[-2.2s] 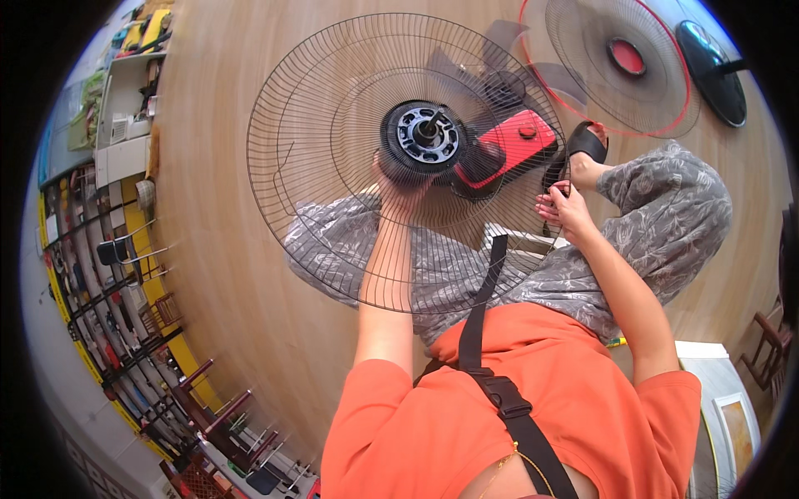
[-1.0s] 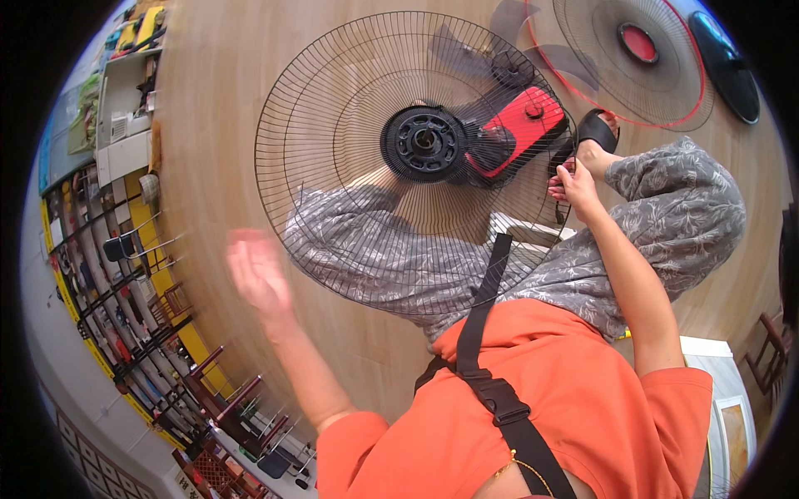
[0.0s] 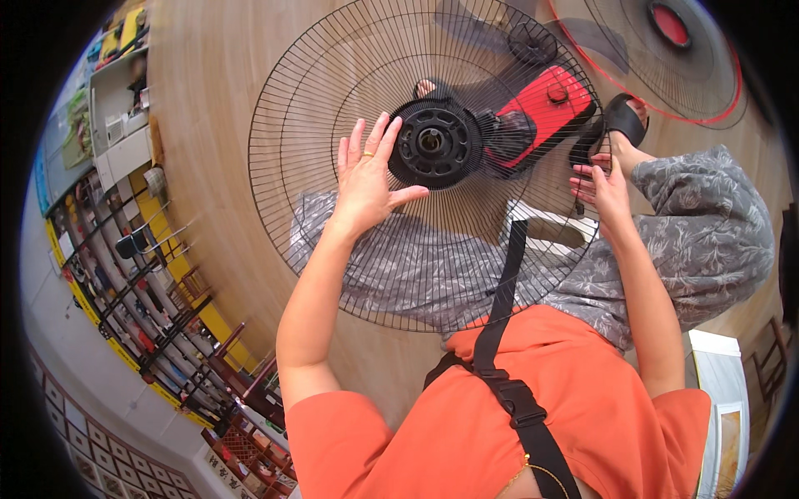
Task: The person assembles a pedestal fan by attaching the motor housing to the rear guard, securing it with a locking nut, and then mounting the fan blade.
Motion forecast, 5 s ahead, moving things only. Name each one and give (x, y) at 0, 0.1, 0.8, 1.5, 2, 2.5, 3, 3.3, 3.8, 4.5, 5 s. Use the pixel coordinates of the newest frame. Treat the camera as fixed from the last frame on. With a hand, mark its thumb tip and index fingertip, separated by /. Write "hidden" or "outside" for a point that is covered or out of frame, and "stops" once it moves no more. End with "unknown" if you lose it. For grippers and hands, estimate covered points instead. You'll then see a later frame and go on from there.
black wire rear fan guard: (428, 152) (423, 151) (424, 150) (428, 148) (440, 144) (462, 157) (454, 155) (453, 157) (443, 163) (438, 172) (439, 170)
black plastic locking nut: hidden hidden hidden hidden hidden (679, 279) (765, 260) hidden (484, 145) stops
left hand: (424, 195)/(398, 121) (421, 192)/(399, 119) (416, 193)/(392, 130) (443, 153)/(435, 128) (444, 152)/(439, 130) (448, 152)/(446, 133) (457, 161)/(448, 139) (474, 160)/(464, 137) (474, 161)/(469, 133) (312, 196)/(302, 166) (305, 190)/(305, 163)
right hand: (593, 167)/(590, 160) (588, 166)/(585, 160) (582, 164)/(584, 159) (578, 162)/(581, 158) (566, 169)/(596, 142) (732, 265)/(732, 256) (668, 236)/(676, 229) unknown

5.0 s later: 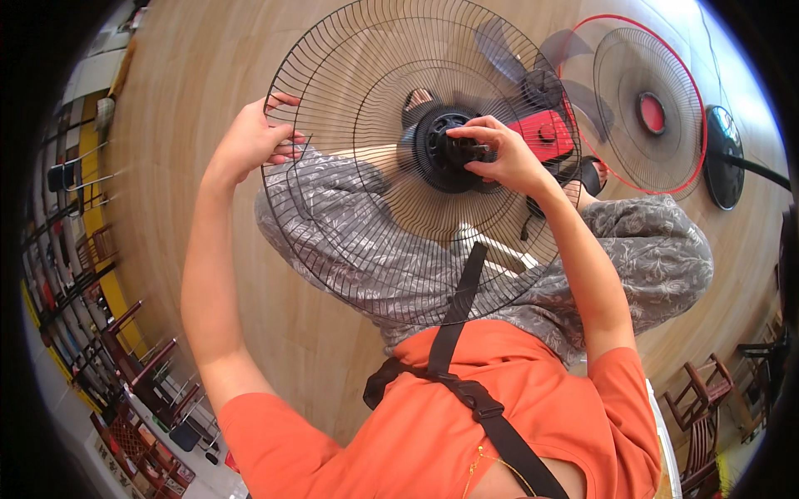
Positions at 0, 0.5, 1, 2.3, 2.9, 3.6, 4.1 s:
black wire rear fan guard: (426, 153) (432, 151) (439, 144) stops

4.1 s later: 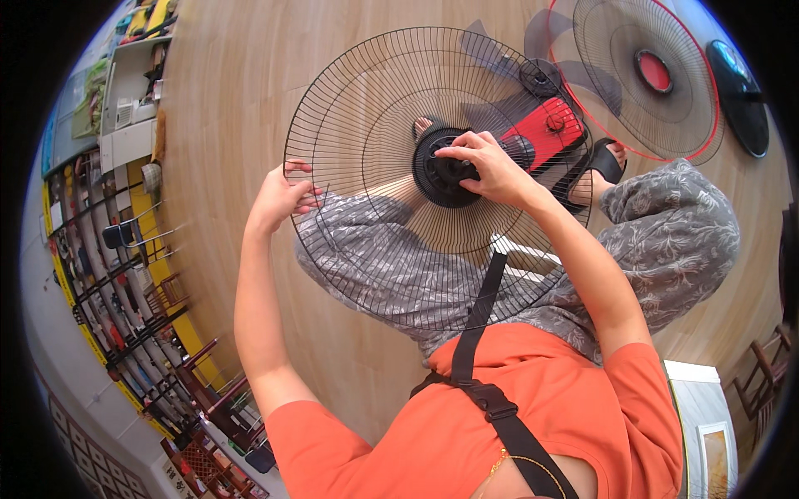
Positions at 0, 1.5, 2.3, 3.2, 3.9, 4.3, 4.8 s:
right hand: (467, 182)/(441, 151) (462, 186)/(445, 155) (463, 189)/(451, 149) (460, 185)/(460, 149) (458, 187)/(468, 154) (458, 184)/(460, 150) (461, 189)/(467, 144)

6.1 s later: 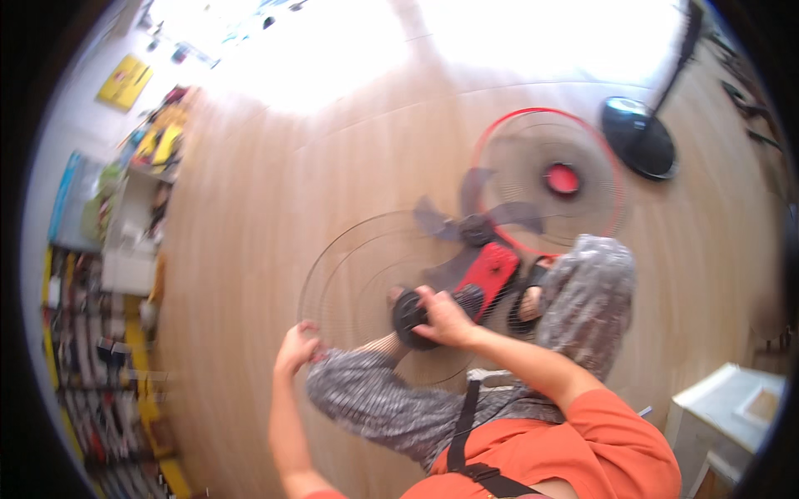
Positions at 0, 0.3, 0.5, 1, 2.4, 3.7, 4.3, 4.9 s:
black wire rear fan guard: (406, 312) (408, 313) (412, 312) (410, 315) (411, 314) (423, 313) stops
left hand: (315, 344)/(316, 330) (315, 345)/(315, 331) (318, 343)/(315, 328) (311, 346)/(310, 333) (311, 345)/(309, 333) (423, 332)/(414, 307) (420, 332)/(425, 313) (416, 331)/(423, 314)
right hand: (419, 329)/(419, 292) (414, 325)/(431, 289) (424, 335)/(421, 297) (414, 332)/(425, 296) (419, 339)/(418, 299) (422, 329)/(420, 305) (425, 338)/(427, 313) (415, 360)/(420, 320)

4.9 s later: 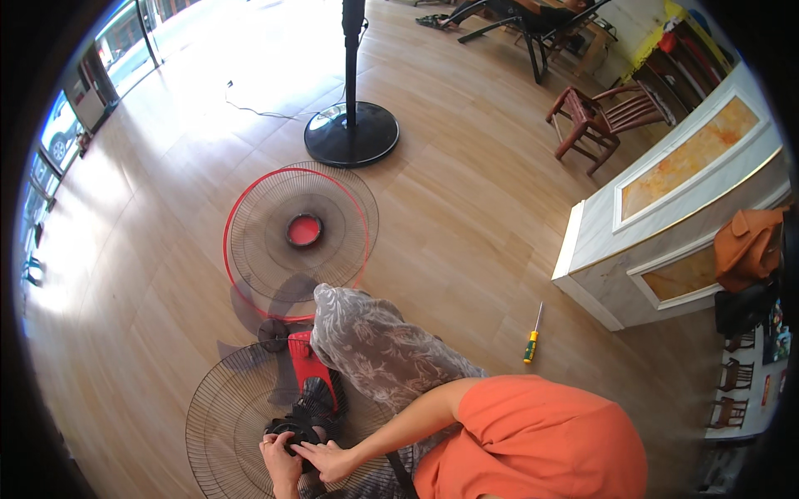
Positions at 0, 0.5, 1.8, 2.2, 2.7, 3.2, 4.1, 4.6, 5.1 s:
black wire rear fan guard: (287, 437) (287, 436) (288, 450) (285, 454) (298, 450) (284, 451) (288, 440) (290, 438) (294, 437)
left hand: (299, 454)/(290, 438) (302, 448)/(280, 439) (310, 439)/(286, 427) (306, 445)/(277, 430) (313, 441)/(287, 429) (306, 451)/(281, 436) (307, 454)/(281, 444) (298, 461)/(290, 436) (309, 454)/(282, 442)
right hand: (323, 473)/(293, 443) (318, 461)/(293, 433) (328, 455)/(305, 430) (323, 436)/(291, 418) (335, 452)/(308, 424) (319, 440)/(290, 422) (309, 448)/(282, 435) (308, 459)/(294, 432) (303, 446)/(285, 436)

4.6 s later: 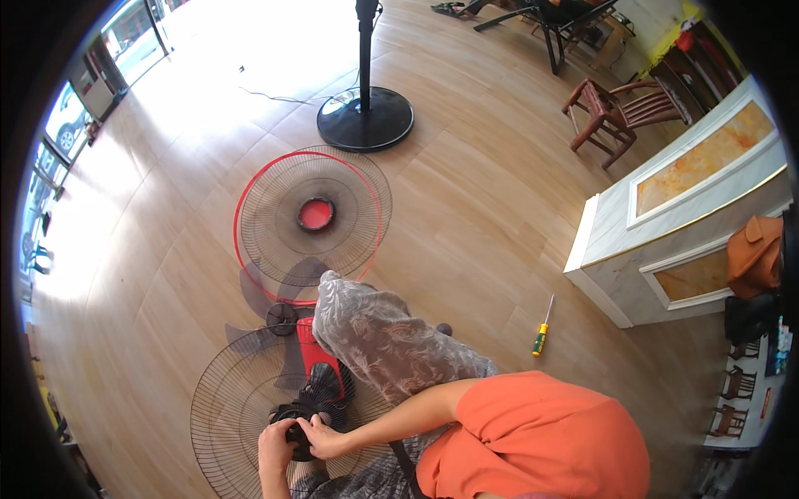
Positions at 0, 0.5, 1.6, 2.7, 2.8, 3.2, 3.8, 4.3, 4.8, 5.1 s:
black wire rear fan guard: (293, 425) (297, 425) (296, 437) (290, 436) (287, 436) (287, 440) (295, 437) stops
left hand: (300, 448)/(293, 423) (311, 442)/(285, 429) (310, 439)/(288, 423) (307, 442)/(291, 423) (302, 446)/(290, 423) (313, 436)/(283, 433) (307, 442)/(293, 422) (302, 445)/(284, 432) (297, 443)/(284, 432) (309, 446)/(282, 431)
right hand: (311, 447)/(298, 419) (306, 433)/(288, 423) (316, 424)/(290, 418) (315, 434)/(296, 416) (310, 438)/(294, 416) (306, 424)/(286, 428) (315, 430)/(293, 414) (319, 439)/(284, 421) (310, 441)/(291, 418) (314, 433)/(288, 417)

